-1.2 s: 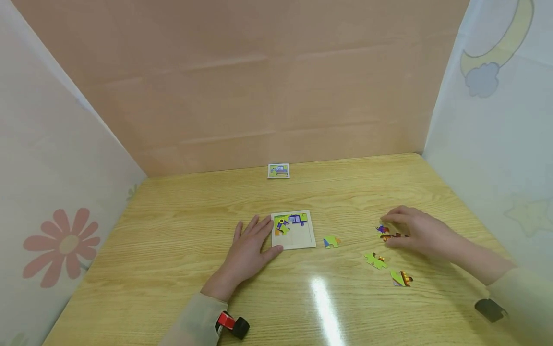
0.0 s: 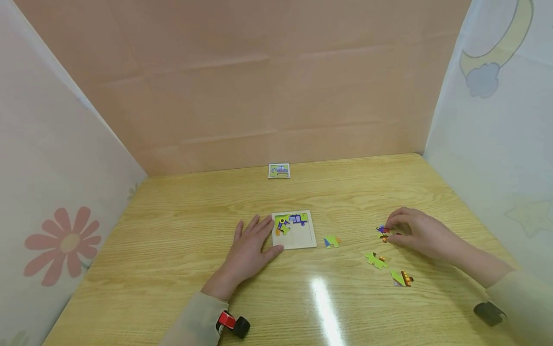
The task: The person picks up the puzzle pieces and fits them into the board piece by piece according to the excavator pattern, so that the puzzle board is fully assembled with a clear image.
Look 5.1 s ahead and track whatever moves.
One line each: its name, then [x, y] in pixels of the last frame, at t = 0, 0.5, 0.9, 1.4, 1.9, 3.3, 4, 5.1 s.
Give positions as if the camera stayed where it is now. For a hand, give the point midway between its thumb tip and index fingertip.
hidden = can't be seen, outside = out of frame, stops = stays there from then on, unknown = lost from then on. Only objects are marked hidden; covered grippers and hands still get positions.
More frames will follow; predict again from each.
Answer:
purple, red and green puzzle piece: [383, 233] [382, 232] [373, 225] [344, 222] [313, 227] [290, 228] stops
right hand: [393, 239] [392, 238] [383, 230] [355, 228] [321, 233] [300, 234] [300, 230] [300, 237]

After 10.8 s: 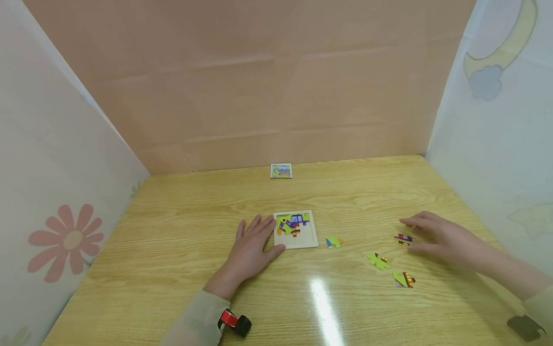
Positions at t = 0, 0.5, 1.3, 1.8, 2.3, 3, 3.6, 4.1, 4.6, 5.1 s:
red and purple striped puzzle piece: [404, 239] [404, 239] [404, 239] [403, 239] [401, 235] [360, 224] [324, 224] [309, 226] [302, 227] [302, 227]
right hand: [413, 239] [418, 244] [417, 247] [416, 246] [413, 240] [372, 230] [335, 231] [319, 232] [313, 232] [312, 233]

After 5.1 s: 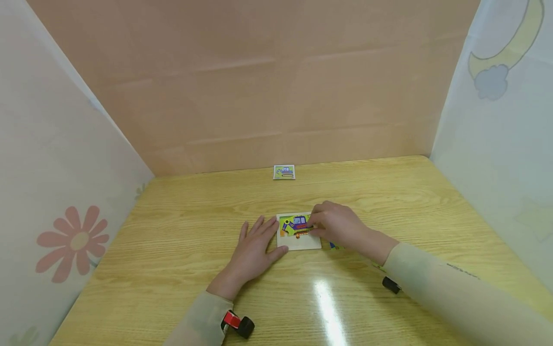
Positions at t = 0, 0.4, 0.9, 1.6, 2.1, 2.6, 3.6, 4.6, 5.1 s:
right hand: [315, 235] [314, 234] [318, 240] [316, 241] [317, 241] [324, 231] [343, 249] [345, 236] [346, 241]

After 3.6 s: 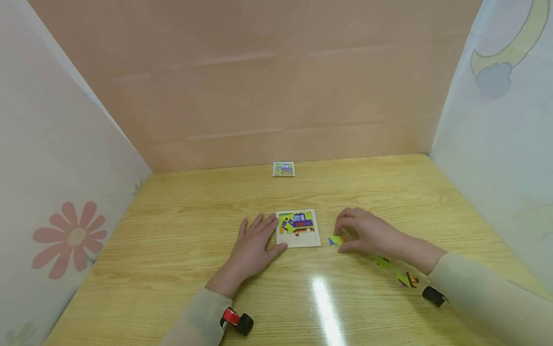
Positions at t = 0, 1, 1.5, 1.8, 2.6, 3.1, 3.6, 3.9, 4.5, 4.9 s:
green puzzle piece with blue corner: [335, 241] [339, 237] [340, 236] [340, 235] [337, 231] [320, 227] [300, 232] [291, 236] [285, 239] [285, 239]
right hand: [342, 248] [345, 235] [346, 240] [345, 240] [342, 233] [327, 230] [308, 237] [299, 240] [293, 246] [292, 246]

